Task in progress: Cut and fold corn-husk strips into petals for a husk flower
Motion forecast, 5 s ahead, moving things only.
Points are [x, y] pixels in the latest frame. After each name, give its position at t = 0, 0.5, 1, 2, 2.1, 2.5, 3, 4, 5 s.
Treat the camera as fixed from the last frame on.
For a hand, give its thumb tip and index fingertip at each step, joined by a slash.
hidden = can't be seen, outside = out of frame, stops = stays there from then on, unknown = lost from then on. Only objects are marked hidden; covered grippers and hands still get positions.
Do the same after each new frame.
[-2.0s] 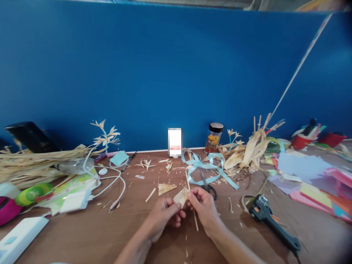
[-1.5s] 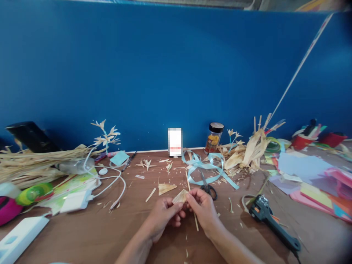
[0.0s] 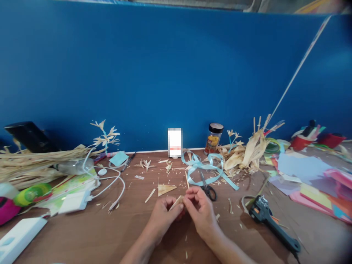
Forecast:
wide corn-husk piece: [177, 203] [192, 187] [180, 198] [182, 196] [188, 190] [176, 195] [173, 195] [170, 191] [163, 187]
black-handled scissors: [206, 186] [206, 186] [206, 186] [206, 186] [206, 186] [206, 186] [203, 191] [230, 210] [179, 225]
left hand: [186, 203]/[183, 211] [181, 200]/[180, 205] [184, 202]/[182, 210] [182, 202]/[180, 209] [179, 199]/[178, 203] [179, 200]/[179, 199] [178, 199]/[177, 195] [174, 195]/[173, 192] [165, 190]/[167, 188]
right hand: [186, 198]/[188, 193] [199, 186]/[202, 184] [184, 200]/[187, 191] [188, 195]/[189, 190] [192, 190]/[193, 186] [197, 191]/[196, 189] [211, 195]/[211, 189] [238, 214]/[232, 210] [193, 216]/[179, 222]

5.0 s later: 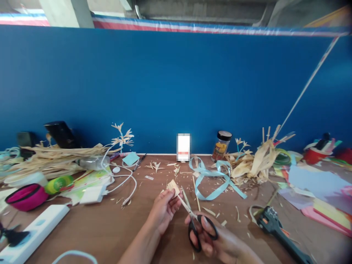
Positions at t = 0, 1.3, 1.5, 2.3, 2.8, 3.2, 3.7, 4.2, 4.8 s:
wide corn-husk piece: [173, 188] [173, 188] [173, 188] [165, 186] [186, 207] [185, 201] [192, 206] [195, 215] [192, 216]
black-handled scissors: [194, 218] [194, 214] [195, 214] [212, 197] [216, 201] [215, 202] [218, 201] stops
left hand: [175, 190]/[177, 189] [179, 193]/[178, 193] [180, 193]/[178, 193] [171, 189]/[171, 185] [193, 209]/[194, 213] [191, 206]/[189, 201] [191, 202]/[193, 205] [198, 210]/[199, 208] [186, 199]/[187, 201]
right hand: [202, 216]/[189, 221] [200, 219]/[190, 219] [201, 218]/[190, 219] [211, 208]/[212, 198] [219, 208]/[218, 189] [220, 209]/[216, 196] [195, 212]/[196, 212] [198, 209]/[197, 213] [199, 209]/[199, 216]

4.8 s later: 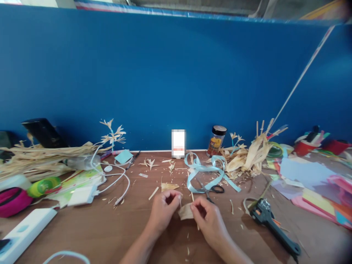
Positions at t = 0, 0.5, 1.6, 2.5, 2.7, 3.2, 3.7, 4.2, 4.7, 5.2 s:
wide corn-husk piece: [186, 212] [188, 211] [176, 191] [187, 205] [190, 194] [189, 197] [188, 198] [189, 199] [191, 198] [188, 197]
thin corn-husk sliver: [180, 203] [161, 184] hidden hidden hidden hidden hidden hidden hidden hidden
left hand: [180, 195]/[181, 198] [159, 186]/[162, 186] [177, 192]/[176, 193] [187, 202]/[187, 204] [184, 199]/[184, 189] [187, 200]/[187, 203] [187, 202]/[183, 204] [187, 201]/[181, 198] [187, 200]/[185, 195] [188, 201]/[184, 194]
right hand: [193, 205]/[193, 212] [195, 204]/[195, 210] [197, 208]/[194, 205] [193, 206]/[191, 207] [197, 200]/[196, 201] [196, 199]/[196, 202] [194, 200]/[196, 202] [194, 200]/[199, 201] [196, 198]/[204, 201] [197, 196]/[199, 195]

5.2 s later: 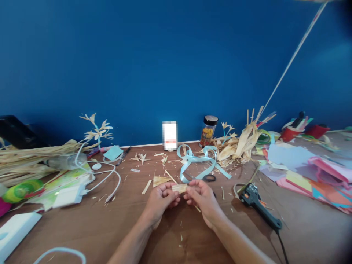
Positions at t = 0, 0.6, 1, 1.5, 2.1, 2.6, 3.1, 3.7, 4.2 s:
wide corn-husk piece: [180, 188] [180, 192] [180, 193] [180, 194] [180, 194] [182, 194] [181, 193] [177, 196] [182, 190]
left hand: [179, 192]/[177, 186] [182, 194]/[179, 188] [183, 200]/[181, 190] [181, 194]/[181, 193] [184, 201]/[180, 196] [180, 193]/[181, 194] [185, 200]/[183, 196] [184, 200]/[183, 195] [179, 190]/[178, 181]
right hand: [188, 186]/[191, 185] [185, 191]/[192, 188] [186, 190]/[192, 188] [186, 190]/[192, 187] [186, 191]/[191, 186] [185, 192]/[191, 187] [185, 191]/[191, 185] [184, 194]/[187, 186] [191, 188]/[195, 182]

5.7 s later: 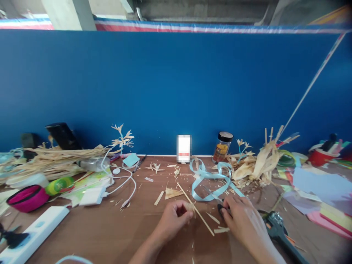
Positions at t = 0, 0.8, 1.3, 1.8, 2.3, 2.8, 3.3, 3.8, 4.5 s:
wide corn-husk piece: [189, 208] [172, 191] stops
black-handled scissors: [222, 206] [194, 223] [194, 223] [193, 224] [195, 223] [197, 220] stops
left hand: [195, 212]/[191, 217] [173, 193]/[172, 192] [173, 193]/[173, 192] [173, 193]/[175, 193] stops
right hand: [228, 209]/[226, 208] [203, 228]/[191, 224] [202, 229]/[190, 229] [200, 231]/[190, 230] [203, 227]/[192, 229] [203, 225]/[193, 227] [200, 224]/[193, 226] stops

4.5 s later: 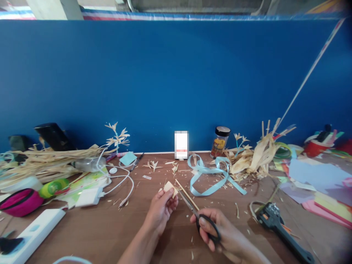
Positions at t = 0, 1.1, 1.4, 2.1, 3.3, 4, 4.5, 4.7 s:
wide corn-husk piece: [171, 189] [178, 191] [179, 191] [195, 206] hidden [187, 201] [189, 198] [191, 198]
black-handled scissors: [197, 215] [210, 207] [209, 206] stops
narrow corn-husk strip: hidden hidden hidden hidden [175, 202] [159, 194] stops
left hand: [173, 189]/[173, 191] [179, 194]/[180, 192] [180, 194]/[180, 191] [194, 208]/[191, 207] outside [188, 204]/[187, 205] [188, 201]/[185, 188] [187, 202]/[188, 198]
right hand: [198, 217]/[193, 221] [216, 217]/[210, 201] [215, 213]/[213, 211] [197, 213]/[197, 215] [178, 204]/[178, 204] [195, 191]/[193, 194] [196, 201]/[194, 203] [196, 203]/[194, 203]

